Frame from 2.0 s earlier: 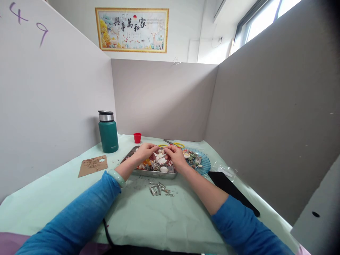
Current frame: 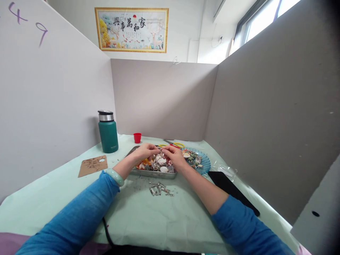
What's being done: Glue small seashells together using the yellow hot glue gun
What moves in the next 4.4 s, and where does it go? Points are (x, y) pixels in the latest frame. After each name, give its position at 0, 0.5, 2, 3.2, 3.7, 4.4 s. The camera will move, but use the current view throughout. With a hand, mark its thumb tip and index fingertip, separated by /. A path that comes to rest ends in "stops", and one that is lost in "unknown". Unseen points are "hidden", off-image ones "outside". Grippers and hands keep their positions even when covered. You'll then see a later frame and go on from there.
small seashell: (161, 149) (160, 150) (163, 147) (161, 151) (159, 148) (153, 146)
left hand: (161, 152)/(158, 154) (161, 153)/(158, 155) (162, 150)/(162, 150) (163, 154)/(160, 155) (162, 150)/(159, 151) (156, 148)/(153, 149)
right hand: (163, 150)/(161, 150) (161, 150)/(163, 153) (165, 147)/(166, 150) (163, 149)/(164, 152) (160, 150)/(161, 151) (159, 158)/(159, 156)

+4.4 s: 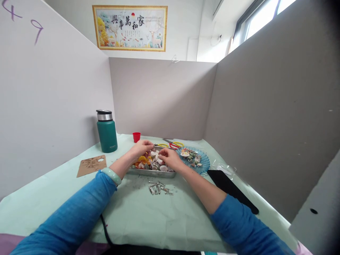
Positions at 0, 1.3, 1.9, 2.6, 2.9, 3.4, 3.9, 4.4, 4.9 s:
yellow hot glue gun: (143, 160) (166, 144) (170, 145) (166, 149) stops
right hand: (159, 157)/(158, 156) (157, 146)/(155, 150) (164, 150)/(163, 150) (159, 153)/(160, 160) stops

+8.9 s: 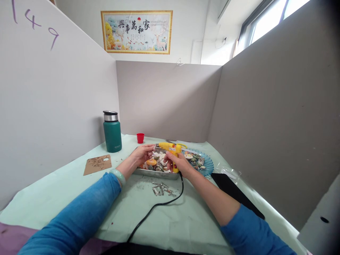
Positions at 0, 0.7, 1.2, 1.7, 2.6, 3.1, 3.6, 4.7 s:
yellow hot glue gun: (173, 149) (173, 150) (171, 150) (172, 150) (162, 164) (163, 167) stops
small seashell: (155, 147) (154, 147) (154, 146) (153, 147) (148, 145) (147, 146) (151, 145) (156, 149)
glued seashell cluster: hidden hidden hidden hidden hidden (156, 153) (156, 142) (159, 149)
left hand: (155, 148)/(156, 146) (155, 148)/(156, 146) (155, 148)/(155, 145) (155, 148)/(155, 145) (151, 146)/(148, 146) (150, 145)/(148, 146) (154, 146)/(152, 145) (159, 149)/(159, 149)
right hand: (166, 152)/(165, 160) (166, 152)/(165, 160) (165, 153)/(164, 161) (165, 153)/(164, 160) (159, 170)/(167, 168) (156, 158)/(157, 156) (158, 143)/(155, 143) (160, 148)/(160, 146)

